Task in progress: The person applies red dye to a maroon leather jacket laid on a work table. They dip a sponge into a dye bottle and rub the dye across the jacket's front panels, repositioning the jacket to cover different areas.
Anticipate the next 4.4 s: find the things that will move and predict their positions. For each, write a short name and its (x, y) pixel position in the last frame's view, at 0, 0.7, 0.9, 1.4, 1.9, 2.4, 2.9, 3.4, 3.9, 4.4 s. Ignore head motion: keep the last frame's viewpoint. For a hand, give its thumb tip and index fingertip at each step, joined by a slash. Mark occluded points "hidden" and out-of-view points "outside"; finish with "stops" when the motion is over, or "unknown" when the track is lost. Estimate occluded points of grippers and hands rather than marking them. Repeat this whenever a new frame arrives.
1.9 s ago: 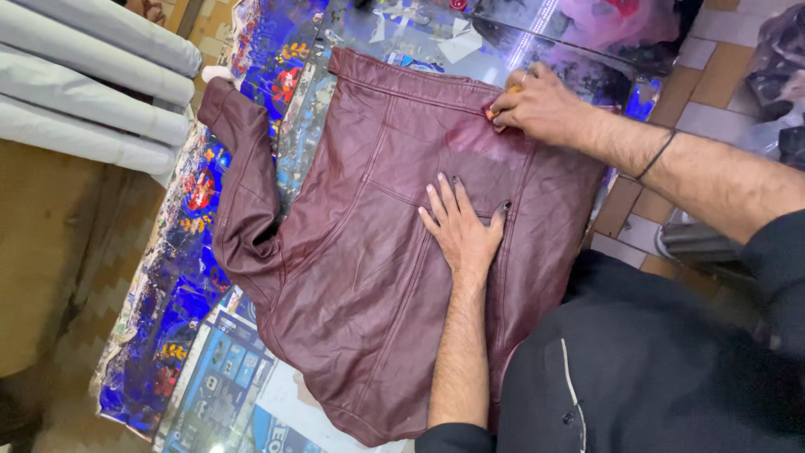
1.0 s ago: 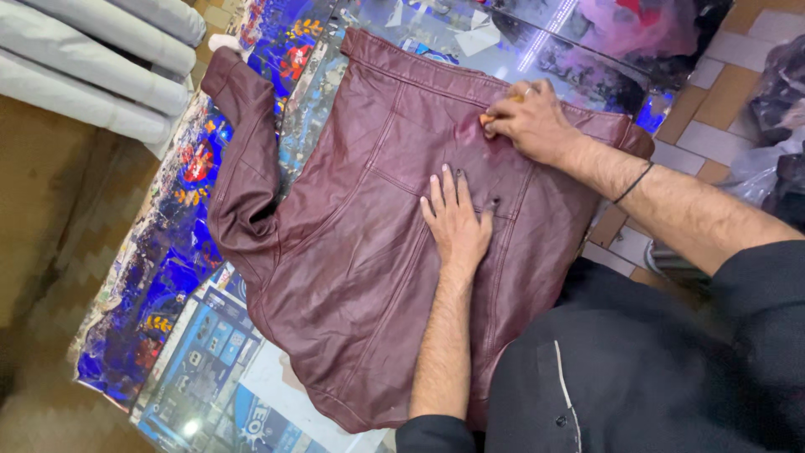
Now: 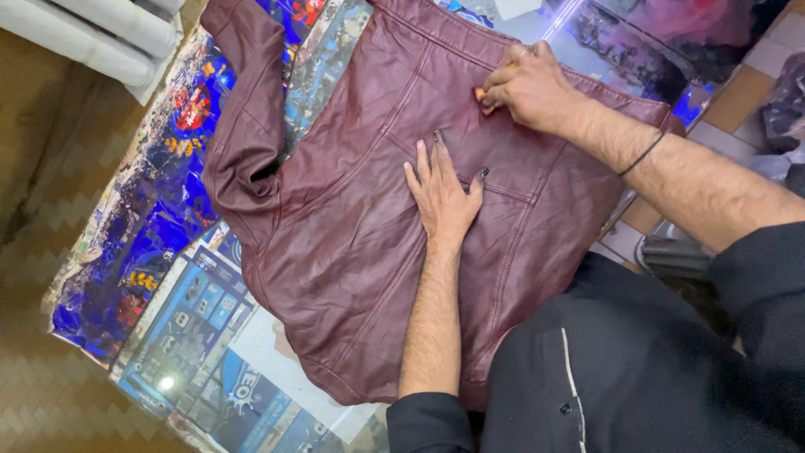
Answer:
orange sponge stained with red dye: (484, 96) (421, 199) (371, 243) (340, 309) (380, 305) (388, 299) (395, 301) (403, 276) (393, 282) (389, 332)
left hand: (484, 171)/(438, 134) (393, 271)/(368, 245) (348, 298)/(314, 265) (320, 347)/(290, 314) (376, 359)/(337, 322) (392, 362)/(340, 335) (396, 351)/(349, 323) (401, 363)/(345, 338) (408, 362)/(350, 337) (397, 389)/(338, 359)
right hand: (502, 109)/(486, 117) (431, 217)/(418, 216) (384, 253)/(374, 249) (351, 313)/(346, 315) (397, 308)/(387, 311) (407, 298)/(399, 306) (411, 292)/(404, 299) (419, 275)/(419, 278) (411, 292)/(401, 294) (407, 347)/(397, 353)

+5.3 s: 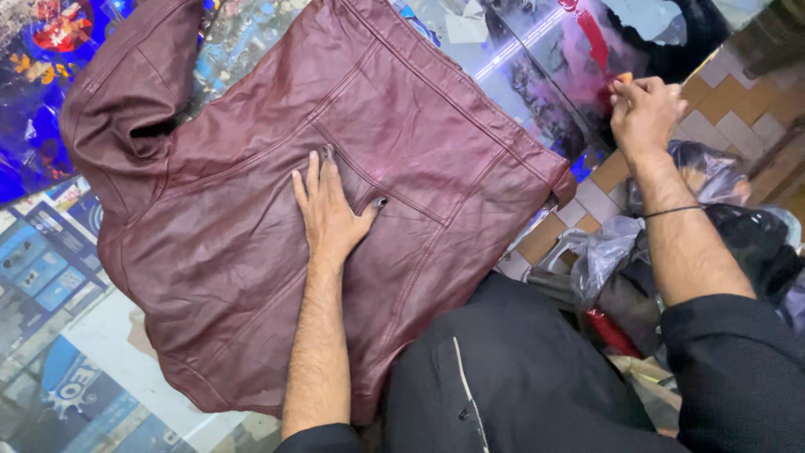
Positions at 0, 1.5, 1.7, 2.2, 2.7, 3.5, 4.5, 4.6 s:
orange sponge stained with red dye: (623, 83) (398, 137) (278, 198) (275, 119) (262, 139) (323, 146) (233, 272) (226, 250)
left hand: (381, 202)/(328, 153) (261, 237)/(231, 216) (267, 247)/(233, 220) (270, 219)/(237, 186) (263, 228)/(223, 195) (272, 232)/(226, 194) (240, 302)/(185, 265) (232, 313)/(175, 276)
right hand: (620, 88)/(619, 81) (399, 137)/(393, 123) (299, 202)/(286, 204) (287, 131)/(274, 131) (274, 147)/(252, 148) (333, 160)/(321, 158) (255, 275)/(233, 279) (241, 260)/(226, 264)

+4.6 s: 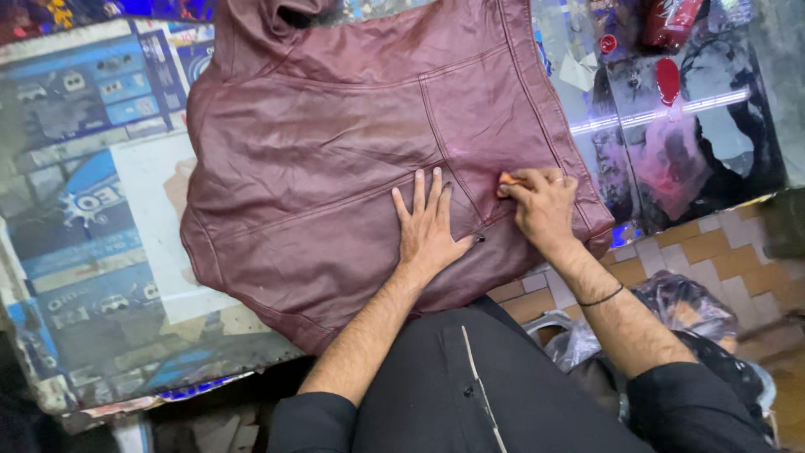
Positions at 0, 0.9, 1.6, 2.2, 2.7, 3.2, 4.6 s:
orange sponge stained with red dye: (507, 182) (407, 131) (345, 58) (338, 104) (303, 45) outside (215, 39)
left hand: (473, 241)/(446, 183) (416, 209)/(389, 160) (368, 193)/(342, 155) (326, 133)/(280, 69) (335, 138)/(295, 70) (315, 88)/(261, 4) (254, 147)/(220, 89)
right hand: (513, 197)/(498, 194) (430, 156)/(410, 148) (376, 96)/(356, 91) (397, 132)/(368, 136) (358, 81)/(325, 81) (330, 20)/(292, 15) (290, 93)/(262, 86)

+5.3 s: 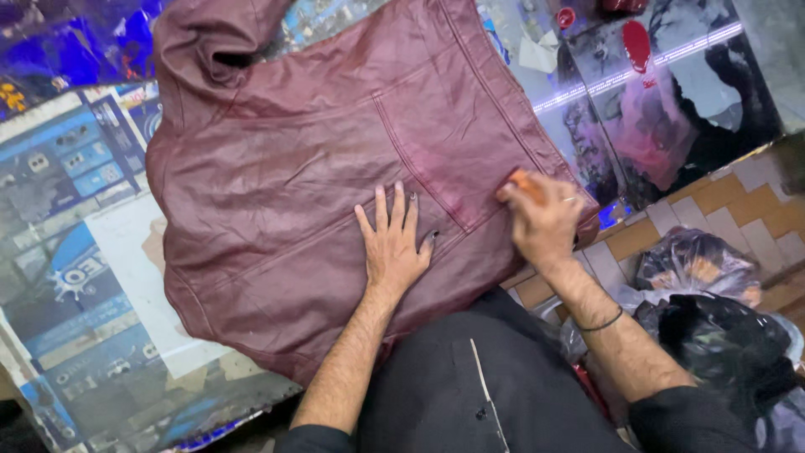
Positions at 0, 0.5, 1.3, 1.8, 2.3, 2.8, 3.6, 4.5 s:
maroon leather jacket: (352, 176) (352, 176) (352, 176) (352, 176) (352, 176) (353, 162) (366, 160) (385, 148)
orange sponge stained with red dye: (522, 185) (527, 142) (478, 81) (662, 109) (652, 123) stops
left hand: (434, 237)/(412, 196) (443, 234)/(425, 193) (461, 246)/(442, 205) (461, 238)/(443, 197) (322, 281)/(295, 279) (267, 291)/(229, 303) (228, 324)/(208, 326) (173, 185)/(145, 167)
right hand: (521, 200)/(510, 191) (518, 158)/(514, 148) (475, 101)/(468, 89) (643, 129)/(661, 109) (594, 193)/(613, 162) (567, 134)/(588, 93) (565, 90)/(569, 64) (564, 84)/(570, 64)

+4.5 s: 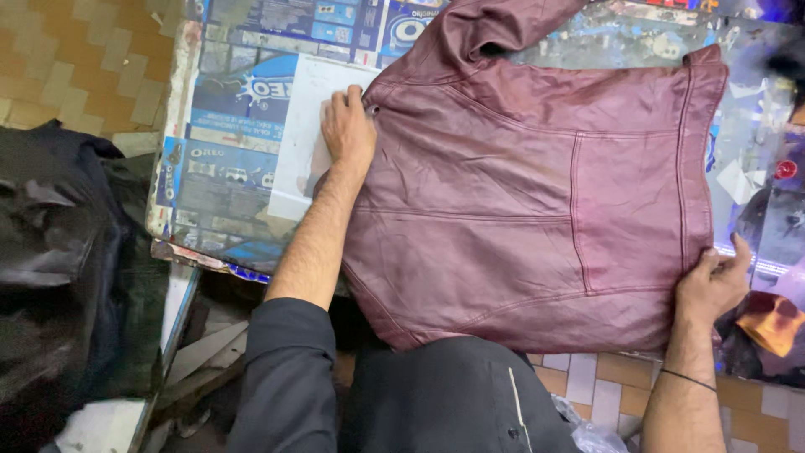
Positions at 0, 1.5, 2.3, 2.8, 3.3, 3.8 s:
maroon leather jacket: (513, 191) (467, 176) stops
orange sponge stained with red dye: (771, 322) outside outside outside (675, 262) (559, 219)
left hand: (364, 112)/(359, 86) (584, 203)/(601, 157) (582, 194)/(595, 151) (569, 164)/(583, 128) (520, 132)/(528, 104) (369, 83)/(367, 59)
right hand: (712, 254)/(731, 243) outside outside outside (688, 280)/(696, 263) (570, 233)/(588, 217)

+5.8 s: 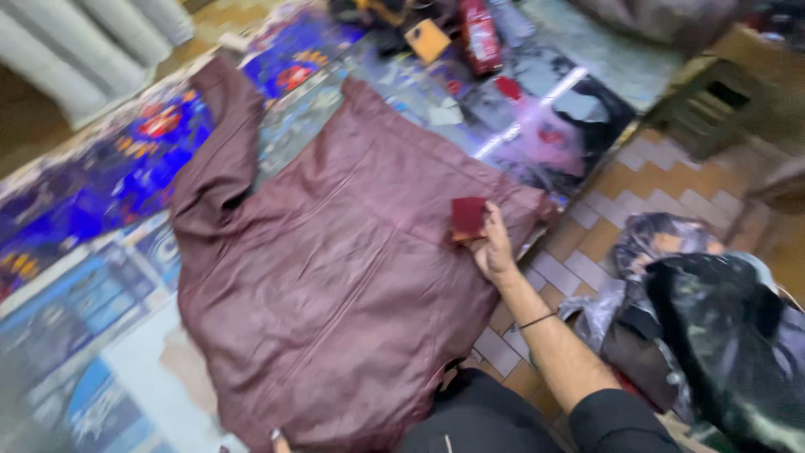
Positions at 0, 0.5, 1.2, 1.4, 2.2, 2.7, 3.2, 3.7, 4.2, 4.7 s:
maroon leather jacket: (346, 258) (367, 248) (383, 256) (378, 261) (323, 284) (299, 291) (304, 281) stops
orange sponge stained with red dye: (468, 219) (484, 216) (493, 206) (486, 207) (423, 218) (278, 268) (222, 267) (221, 249) (230, 228) (205, 214)
left hand: (250, 420)/(210, 442) (378, 420)/(327, 444) (395, 424)/outside (314, 406)/(268, 425) (256, 394)/(248, 367) (185, 278)/(176, 235) (145, 254)/(139, 220) (135, 242)/(133, 206) (131, 232)/(129, 196) (125, 227)/(118, 189)
right hand: (489, 215)/(480, 198) (499, 212)/(495, 193) (512, 198)/(497, 181) (505, 201)/(491, 184) (441, 208)/(429, 210) (279, 287)/(275, 269) (225, 271)/(222, 261) (216, 252)/(221, 242) (224, 222)/(233, 222) (201, 211)/(209, 207)

